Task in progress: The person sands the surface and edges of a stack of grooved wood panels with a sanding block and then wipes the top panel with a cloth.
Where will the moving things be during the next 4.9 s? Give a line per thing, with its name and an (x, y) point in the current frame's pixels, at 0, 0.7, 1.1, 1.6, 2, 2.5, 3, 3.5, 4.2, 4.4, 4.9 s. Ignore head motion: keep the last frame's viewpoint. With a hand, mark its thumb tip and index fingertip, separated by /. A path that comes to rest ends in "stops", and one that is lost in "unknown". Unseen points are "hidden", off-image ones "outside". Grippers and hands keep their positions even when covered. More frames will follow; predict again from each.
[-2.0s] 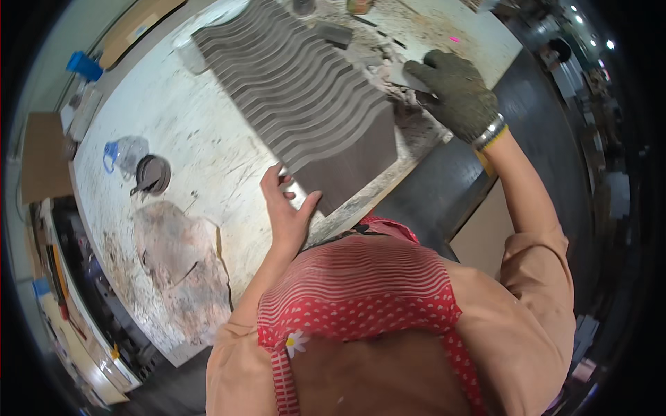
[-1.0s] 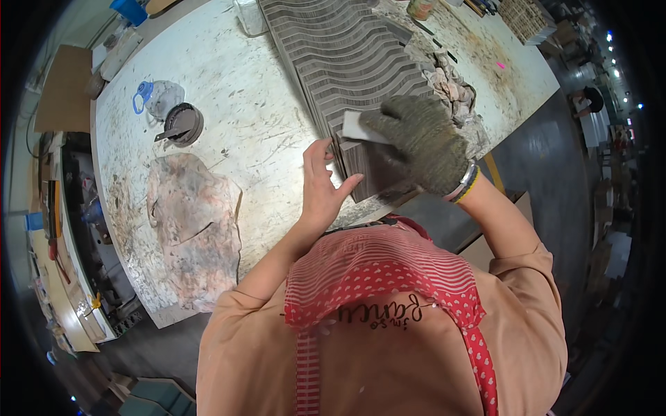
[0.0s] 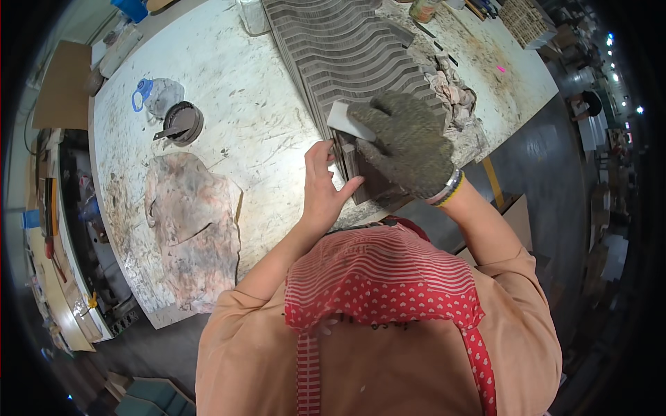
white-grey sanding block: (350, 122) (394, 119) (423, 96) (417, 89) (452, 75) (428, 82) (380, 113) (356, 108) (403, 99) (412, 87) (392, 79)
left hand: (360, 181)/(330, 141) (358, 182)/(328, 140) (353, 182)/(320, 142) (356, 184)/(326, 142) (356, 175)/(310, 139) (359, 177)/(333, 156) (362, 177)/(318, 145) stops
right hand: (373, 141)/(367, 109) (407, 137)/(398, 110) (443, 107)/(429, 89) (427, 110)/(428, 76) (460, 82)/(448, 77) (438, 91)/(429, 87) (400, 133)/(394, 97) (372, 129)/(361, 96) (427, 106)/(412, 95) (436, 93)/(422, 83) (414, 98)/(407, 69)

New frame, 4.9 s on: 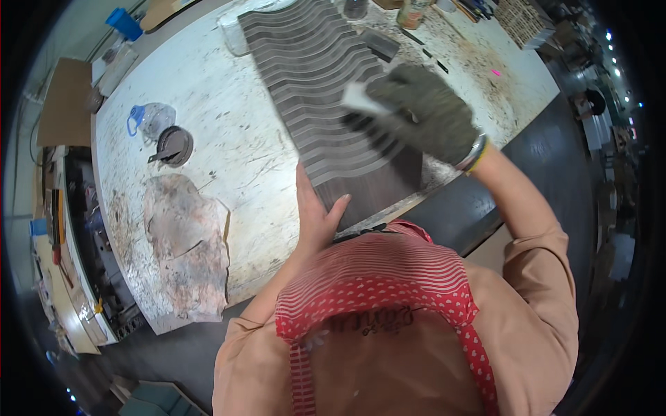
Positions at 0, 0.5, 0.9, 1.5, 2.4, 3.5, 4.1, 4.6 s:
white-grey sanding block: (362, 100) (315, 126) (368, 114) (425, 80) (345, 111) (316, 97) (355, 94) (409, 59)
right hand: (385, 118)/(377, 88) (343, 142)/(328, 115) (392, 128)/(375, 111) (434, 96)/(425, 74) (366, 125)/(354, 106) (328, 115)/(324, 96) (377, 101)/(364, 92) (423, 72)/(414, 61)

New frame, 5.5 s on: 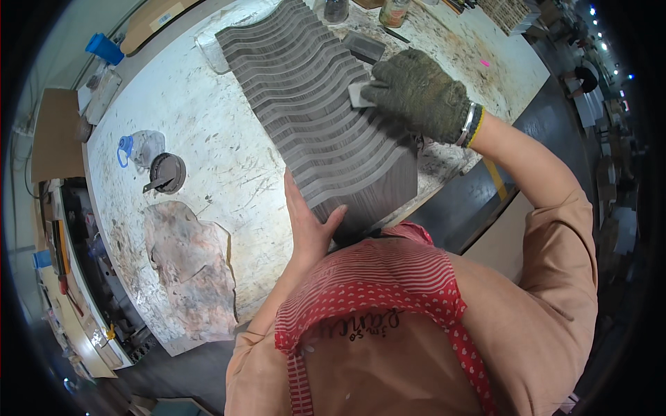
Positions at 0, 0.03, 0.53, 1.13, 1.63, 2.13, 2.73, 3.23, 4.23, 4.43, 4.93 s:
white-grey sanding block: (361, 95) (358, 100) (293, 97) (293, 107) (351, 75) (315, 90) (262, 109) (263, 106) (283, 102) (308, 98) (338, 76)
right hand: (385, 105)/(370, 95) (385, 106)/(370, 96) (314, 118)/(299, 90) (315, 124)/(306, 105) (375, 72)/(362, 66) (342, 107)/(330, 81) (286, 118)/(268, 103) (291, 108)/(275, 98) (309, 114)/(294, 95) (330, 112)/(317, 94) (359, 70)/(347, 67)

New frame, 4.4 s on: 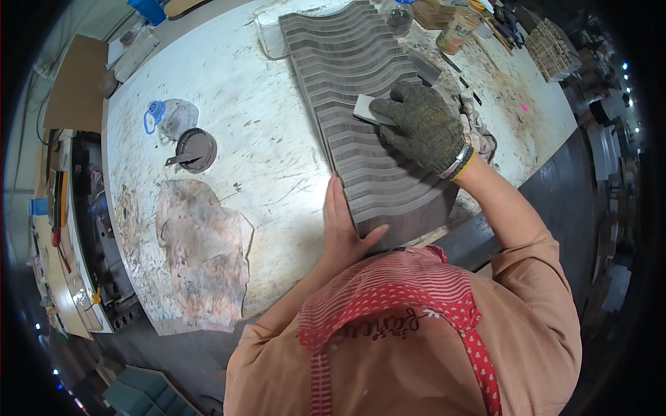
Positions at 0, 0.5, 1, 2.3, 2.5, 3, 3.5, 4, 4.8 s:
white-grey sanding block: (369, 109) (401, 94) (443, 83) (375, 97) (395, 86) (424, 68) (327, 83) (376, 86) (403, 59)
left hand: (381, 229)/(338, 176) (374, 230)/(339, 177) (327, 212)/(302, 169) (290, 112)/(271, 96) (289, 113)/(271, 97) (287, 113)/(271, 95) (290, 113)/(275, 95) (288, 114)/(275, 97) (287, 110)/(272, 90)
right hand: (388, 129)/(380, 108) (423, 94)/(411, 87) (450, 101)/(446, 81) (395, 109)/(379, 93) (416, 94)/(401, 84) (429, 85)/(429, 71) (352, 95)/(339, 78) (397, 94)/(385, 84) (419, 81)/(412, 59)

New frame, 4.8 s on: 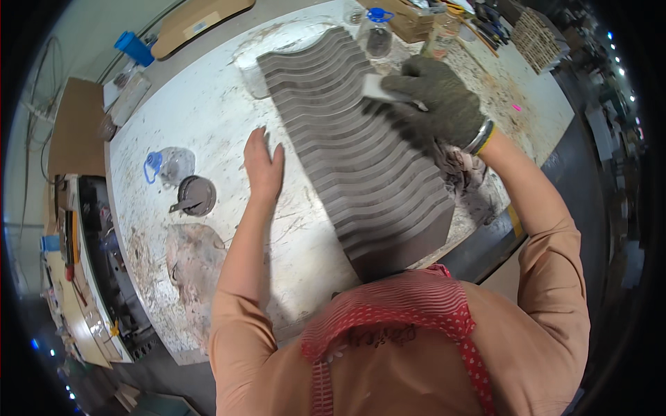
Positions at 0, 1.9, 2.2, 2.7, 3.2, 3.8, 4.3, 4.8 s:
white-grey sanding block: (381, 88) (293, 117) (293, 113) (339, 107) (368, 82) (367, 88) (318, 93) (347, 91)
right hand: (399, 110)/(390, 87) (307, 122)/(302, 111) (316, 119)/(308, 105) (357, 117)/(347, 106) (387, 80)/(381, 77) (377, 91)/(378, 82) (333, 106)/(325, 92) (363, 95)/(357, 85)

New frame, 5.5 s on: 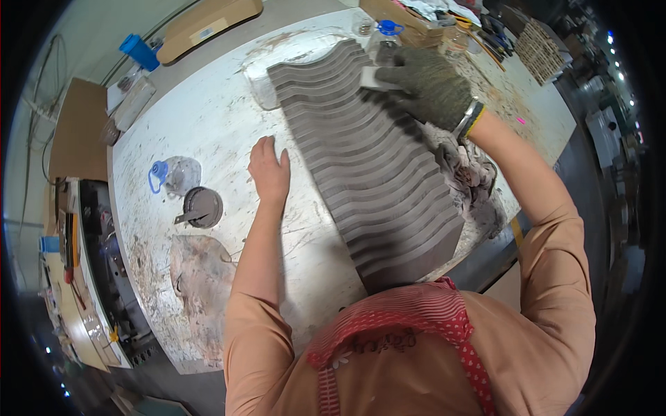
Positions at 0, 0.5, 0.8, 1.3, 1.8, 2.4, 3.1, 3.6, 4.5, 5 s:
white-grey sanding block: (377, 79) (305, 98) (340, 105) (384, 75) (296, 101) (348, 91) (388, 60) (324, 82) (336, 58) (305, 81)
right hand: (384, 93)/(382, 79) (328, 111)/(320, 96) (357, 111)/(351, 102) (403, 83)/(394, 76) (319, 106)/(313, 94) (364, 99)/(358, 89) (392, 77)/(392, 63) (335, 93)/(331, 80) (350, 67)/(348, 58) (326, 92)/(316, 80)

